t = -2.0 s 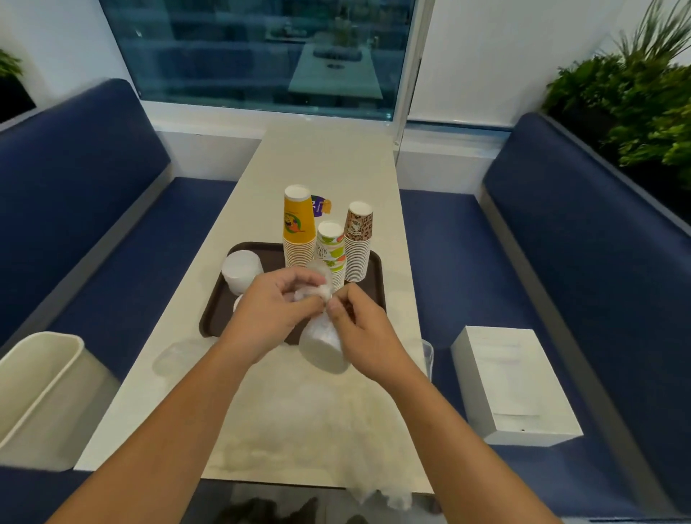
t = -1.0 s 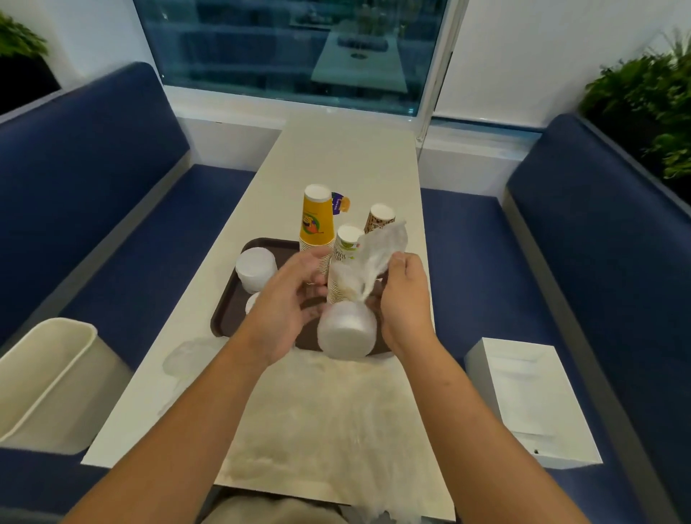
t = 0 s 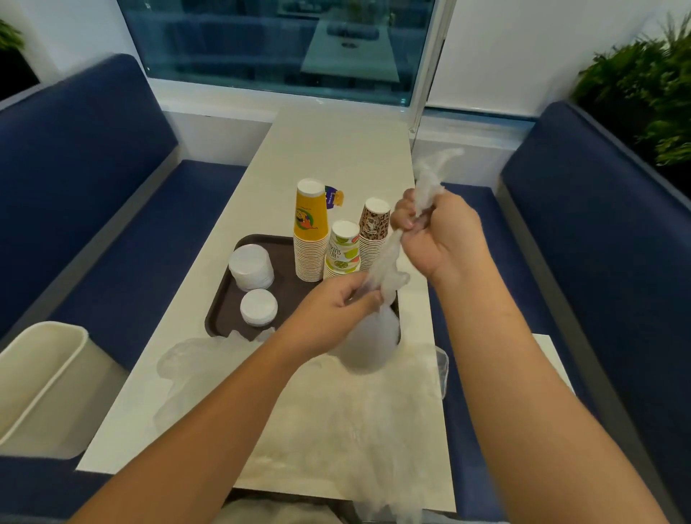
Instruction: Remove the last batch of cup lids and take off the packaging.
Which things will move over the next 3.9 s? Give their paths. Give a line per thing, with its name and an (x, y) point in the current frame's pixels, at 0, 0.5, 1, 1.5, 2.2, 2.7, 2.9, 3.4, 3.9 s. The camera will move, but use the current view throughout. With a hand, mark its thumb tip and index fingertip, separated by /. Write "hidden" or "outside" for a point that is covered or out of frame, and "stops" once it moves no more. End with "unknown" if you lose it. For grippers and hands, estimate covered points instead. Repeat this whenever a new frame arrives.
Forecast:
clear plastic bag: (382, 283) (351, 276) (360, 301) (378, 273) (362, 277) (324, 276) (312, 295) (332, 301) (335, 309)
stack of translucent cup lids: (367, 341) (347, 343) (346, 353) (342, 336) (341, 348) (318, 336) (308, 330) (299, 334) (301, 333)
left hand: (383, 292)/(395, 287) (360, 278)/(366, 269) (336, 262)/(349, 269) (332, 269)/(344, 258) (298, 240)/(316, 249) (328, 246)/(331, 240) (319, 241)/(311, 240) (324, 237)/(325, 250) (307, 204)/(327, 214)
right hand: (411, 202)/(424, 192) (357, 266)/(344, 271) (378, 263)/(375, 263) (401, 263)/(385, 265) (443, 239)/(422, 253) (340, 258)/(351, 250) (330, 258)/(346, 282) (347, 251)/(343, 262) (325, 276)/(319, 309)

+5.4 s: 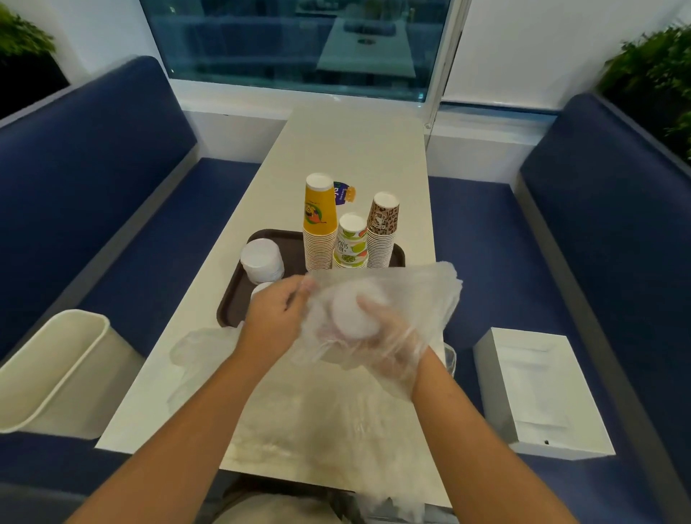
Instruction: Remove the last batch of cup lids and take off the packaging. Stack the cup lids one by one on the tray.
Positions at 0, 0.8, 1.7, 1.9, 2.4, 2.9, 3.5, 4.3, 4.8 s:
clear plastic bag: (378, 319) (313, 387) (305, 404) stops
stack of translucent cup lids: (355, 310) (346, 334) (337, 320) (305, 324) (264, 335) (209, 319) (231, 297) (241, 300) (239, 297)
translucent cup lid: hidden hidden hidden hidden hidden (271, 298) (300, 312) (281, 297) hidden
translucent cup lid: hidden hidden hidden hidden hidden hidden hidden (220, 258) (279, 289)
left hand: (310, 279)/(320, 291) (305, 355)/(313, 323) (284, 308)/(264, 291) (290, 295)/(311, 311) (265, 305)/(283, 308) (213, 291)/(233, 293) (229, 269)/(252, 277) (248, 278)/(264, 278) (237, 279)/(260, 278)
right hand: (357, 300)/(352, 301) (337, 352)/(342, 304) (313, 328)/(336, 289) (285, 340)/(305, 290) (269, 319)/(276, 292) (265, 300)/(290, 281) (291, 317)/(311, 294) (252, 290)/(275, 264) (291, 314)/(313, 287)

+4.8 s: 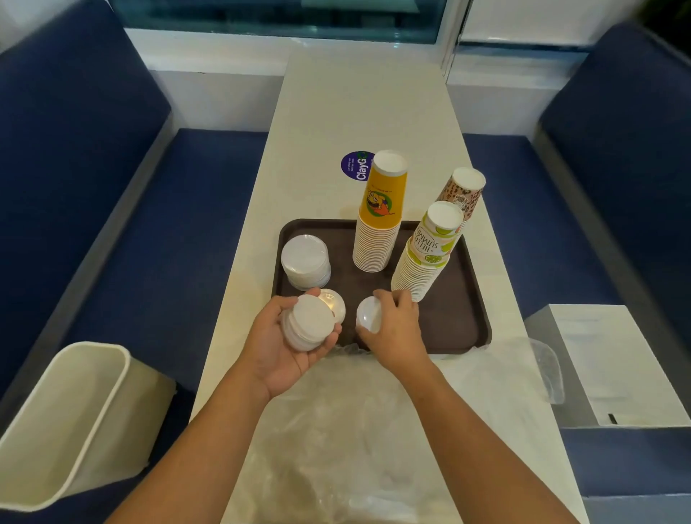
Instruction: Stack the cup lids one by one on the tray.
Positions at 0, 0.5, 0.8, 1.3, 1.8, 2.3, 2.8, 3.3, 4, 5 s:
stack of translucent cup lids: (307, 322) (310, 320) (319, 323) (314, 326) (321, 328) (316, 335) (306, 326) (303, 325) (305, 338) (307, 333)
translucent cup lid: (369, 313) (368, 317) (372, 328) (372, 328) (372, 328) (372, 328) (372, 328) hidden hidden hidden
translucent cup lid: hidden hidden hidden (346, 307) (343, 315) (342, 308) (380, 303) (366, 319) hidden hidden
translucent cup lid: hidden hidden hidden hidden hidden hidden hidden hidden (357, 304) (380, 324)
left hand: (302, 300)/(326, 293) (310, 295)/(326, 293) (319, 296)/(332, 298) (322, 300)/(331, 295) (333, 306)/(339, 306) (333, 316)/(338, 300) (303, 311)/(309, 299) (303, 310)/(307, 299) (307, 306)/(325, 306) (303, 303)/(326, 307)
right hand: (356, 326)/(376, 289) (358, 323)/(376, 291) (315, 339)/(333, 283) (333, 322)/(348, 278) (327, 333)/(342, 288) (333, 324)/(346, 289) (363, 313)/(383, 275) (354, 337)/(369, 292) (339, 320)/(362, 275) (314, 348)/(327, 295)

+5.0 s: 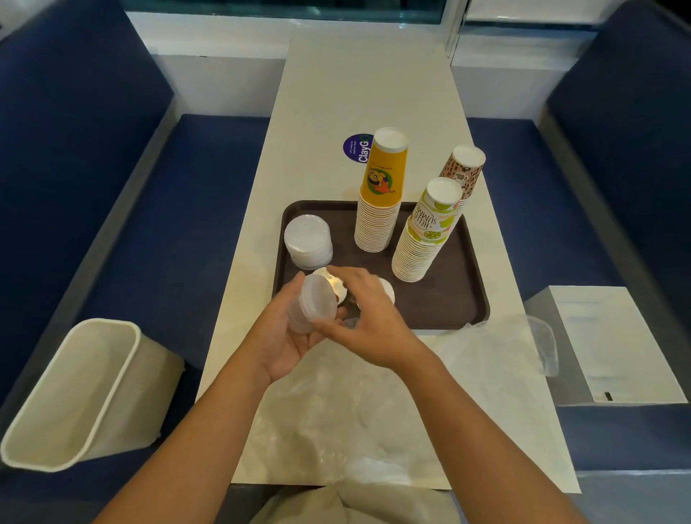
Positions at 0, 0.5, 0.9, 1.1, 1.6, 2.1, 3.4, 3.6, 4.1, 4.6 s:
stack of translucent cup lids: (310, 305) (302, 303) (303, 299) (303, 298) (310, 303) (296, 307) (309, 303) (309, 302) (340, 279) (373, 291)
translucent cup lid: (318, 298) (357, 271) (369, 294) (370, 294) (382, 293) (382, 293) hidden hidden hidden hidden
translucent cup lid: hidden hidden hidden hidden (319, 295) (365, 272) (381, 294) (381, 294) hidden hidden
left hand: (305, 276)/(328, 282) (297, 275)/(317, 279) (298, 274)/(313, 277) (299, 273)/(312, 276) (307, 274)/(330, 276) (286, 278)/(316, 286) (301, 279)/(326, 284) (301, 279)/(323, 281) (296, 270)/(325, 281) (307, 275)/(326, 283)
right hand: (316, 319)/(329, 269) (343, 288)/(364, 248) (365, 311)/(375, 271) (367, 313)/(375, 274) (314, 325)/(328, 268) (355, 288)/(373, 254) (300, 327)/(322, 269) (298, 324)/(314, 272) (330, 296)/(348, 252) (368, 307)/(376, 267)

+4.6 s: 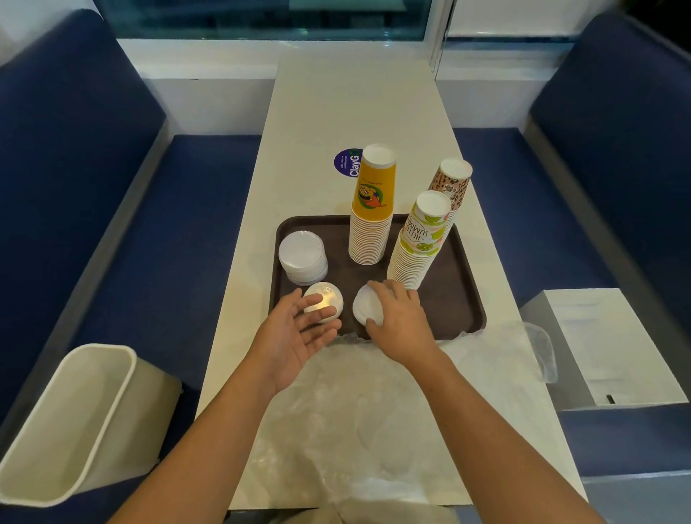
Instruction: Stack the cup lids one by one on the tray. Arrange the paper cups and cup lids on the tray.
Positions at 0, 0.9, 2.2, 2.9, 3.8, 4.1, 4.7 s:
stack of yellow paper cups: (371, 205) (371, 205) (371, 205) (374, 202) (342, 197) stops
left hand: (303, 292)/(321, 299) (310, 294)/(319, 295) (379, 190)/(342, 119) (389, 217)/(364, 175) (352, 209)/(331, 175) (353, 207)/(329, 170) (361, 178)/(353, 128)
right hand: (365, 320)/(371, 281) (363, 325)/(368, 291) (382, 150)/(403, 74) (370, 191)/(364, 136) (338, 181)/(328, 139) (335, 181)/(327, 126) (416, 203)/(420, 136)

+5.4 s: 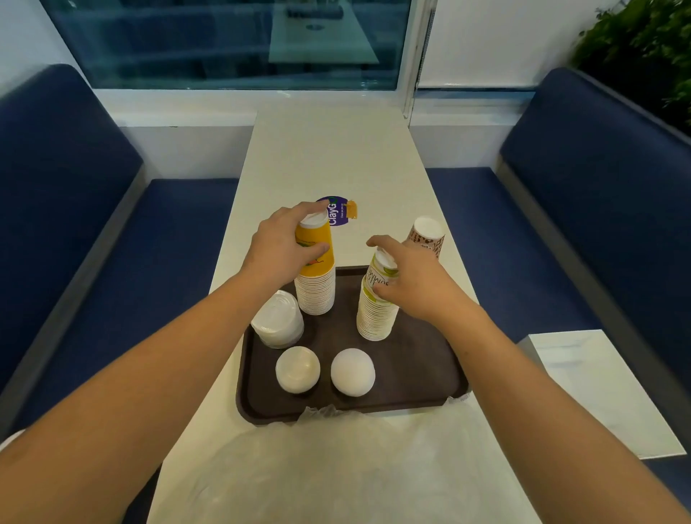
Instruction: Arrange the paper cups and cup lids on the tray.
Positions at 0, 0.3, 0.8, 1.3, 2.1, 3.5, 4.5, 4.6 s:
stack of yellow paper cups: (314, 263) (312, 264) (304, 263) (304, 263) (301, 264) (294, 264) (290, 259) (290, 259)
stack of green-patterned paper cups: (379, 295) (369, 278) (358, 263) (361, 260) (361, 260) (350, 265) stops
stack of brown-patterned paper cups: (423, 241) (423, 241) (423, 241) (423, 241) (414, 260) stops
left hand: (327, 243)/(318, 197) (323, 243)/(314, 198) (315, 242)/(306, 197) (315, 242)/(307, 197) (310, 242)/(301, 198) (303, 242)/(294, 198) (273, 363)/(257, 354) (280, 368)/(264, 360)
right hand: (374, 285)/(369, 240) (362, 265)/(358, 218) (350, 251)/(347, 202) (393, 207)/(402, 163) (404, 247)/(408, 203) (350, 250)/(341, 207) (326, 377)/(332, 325) (329, 380)/(334, 331)

